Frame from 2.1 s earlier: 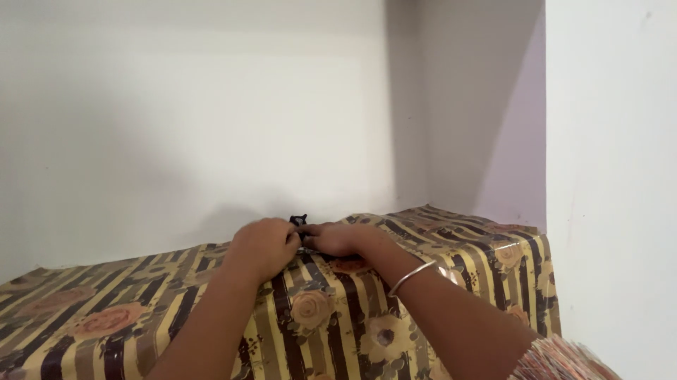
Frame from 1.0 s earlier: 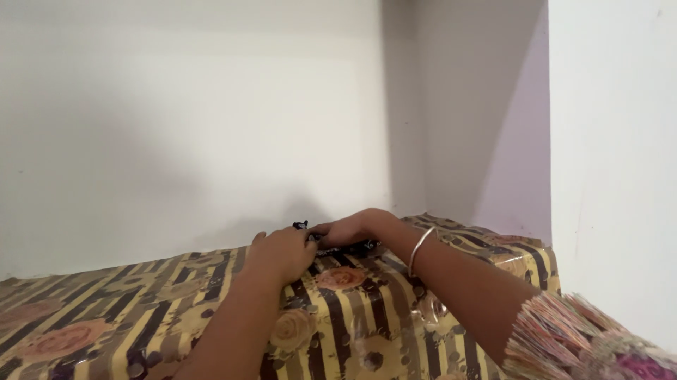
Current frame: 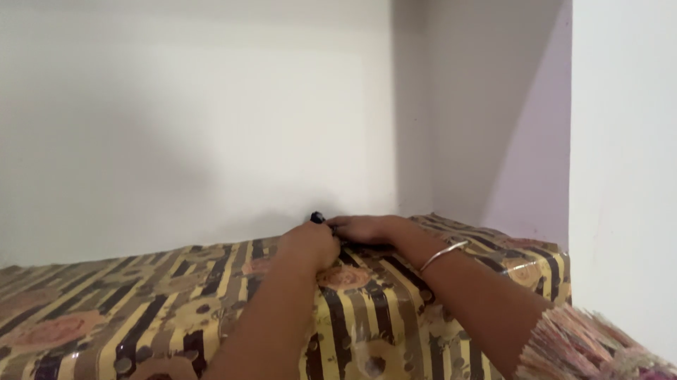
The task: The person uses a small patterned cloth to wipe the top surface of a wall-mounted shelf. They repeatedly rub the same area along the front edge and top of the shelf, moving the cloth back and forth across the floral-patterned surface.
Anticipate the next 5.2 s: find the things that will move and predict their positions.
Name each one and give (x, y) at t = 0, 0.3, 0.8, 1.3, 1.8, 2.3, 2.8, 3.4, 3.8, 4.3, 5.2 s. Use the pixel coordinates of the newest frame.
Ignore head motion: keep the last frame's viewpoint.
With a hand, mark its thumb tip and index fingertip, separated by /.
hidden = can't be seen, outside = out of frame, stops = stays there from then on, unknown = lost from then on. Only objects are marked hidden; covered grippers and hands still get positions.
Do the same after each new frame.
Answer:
black and white patterned cloth: (341, 236) (346, 236) (349, 230) (366, 242) (369, 246) (388, 250) (399, 246) (404, 248) (363, 236) (304, 243) (35, 325)
left hand: (329, 244)/(321, 246) (344, 240)/(337, 226) (354, 245)/(351, 232) (348, 244)/(342, 246) (351, 239)/(341, 242) (354, 263)/(348, 266) (374, 246)/(366, 260) (376, 259)/(363, 258) (338, 231)/(330, 211) (245, 222)/(245, 219) outside
right hand: (334, 234)/(326, 226) (344, 233)/(338, 226) (355, 235)/(350, 227) (376, 241)/(359, 233) (369, 252)/(374, 250) (374, 247)/(378, 248) (394, 237)/(386, 235) (391, 246)/(390, 239) (364, 227)/(365, 218) (272, 236)/(274, 223) outside

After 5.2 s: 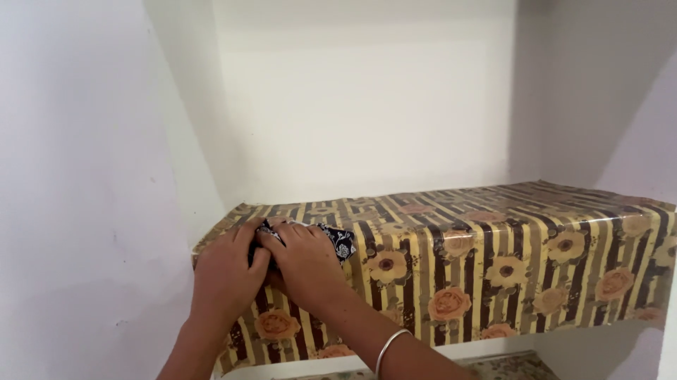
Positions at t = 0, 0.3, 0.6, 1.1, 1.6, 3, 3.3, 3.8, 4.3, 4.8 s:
black and white patterned cloth: (300, 239) (305, 236) (306, 235) (313, 241) (317, 236) (399, 223) (414, 223) (430, 229) (456, 228) (491, 245)
left hand: (260, 248)/(254, 219) (259, 239)/(252, 221) (263, 237)/(255, 219) (280, 236)/(263, 225) (283, 239)/(257, 229) (356, 222)/(339, 217) (369, 217)/(352, 203) (396, 234)/(380, 211) (403, 223)/(376, 219) (457, 234)/(433, 228)
right hand: (264, 271)/(263, 231) (270, 265)/(265, 232) (279, 262)/(271, 232) (287, 259)/(292, 233) (298, 257)/(298, 229) (388, 234)/(385, 213) (400, 236)/(397, 213) (415, 241)/(410, 218) (447, 241)/(444, 214) (466, 256)/(460, 231)

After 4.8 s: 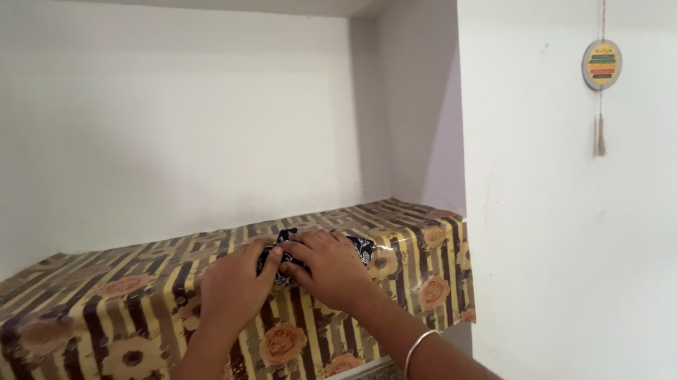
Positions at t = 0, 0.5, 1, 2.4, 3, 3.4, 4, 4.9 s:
black and white patterned cloth: (311, 254) (353, 243) (310, 243) (328, 236) (368, 225) (324, 250) (319, 268) (209, 281)
left hand: (281, 249)/(269, 246) (285, 251)/(273, 258) (282, 259)/(270, 281) (297, 241)/(286, 207) (309, 241)/(290, 249) (285, 259)/(276, 273) (283, 234)/(273, 284) (99, 284)/(105, 266)
right hand: (287, 267)/(288, 245) (347, 245)/(345, 232) (278, 238)/(282, 233) (315, 222)/(322, 229) (353, 217)/(360, 223) (304, 269)/(313, 245) (295, 299)/(293, 277) (201, 309)/(179, 285)

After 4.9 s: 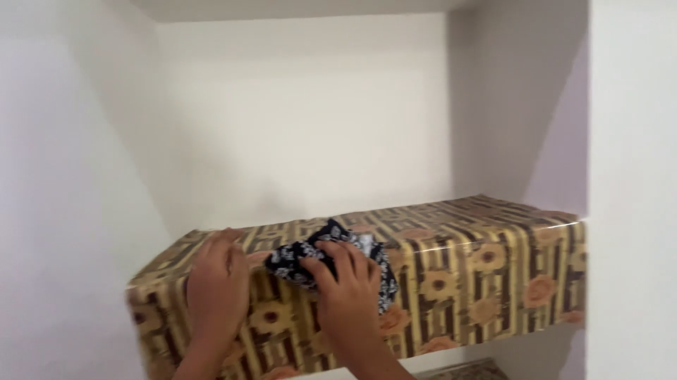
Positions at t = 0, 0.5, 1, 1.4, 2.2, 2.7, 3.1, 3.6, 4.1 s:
black and white patterned cloth: (332, 259) (234, 292) (261, 289) (315, 271) (381, 252) (385, 249) (410, 243) (416, 239) (444, 231)
left hand: (243, 250)/(245, 236) (211, 294)/(204, 256) (219, 314)/(210, 269) (243, 272)/(209, 254) (289, 269)/(270, 234) (340, 268)/(327, 228) (335, 262)/(317, 226) (374, 256)/(363, 216) (391, 254)/(366, 207)
right hand: (324, 283)/(309, 259) (209, 307)/(193, 276) (244, 315)/(221, 279) (306, 290)/(277, 252) (367, 266)/(348, 234) (373, 266)/(353, 231) (408, 259)/(379, 223) (408, 254)/(387, 221) (437, 250)/(411, 211)

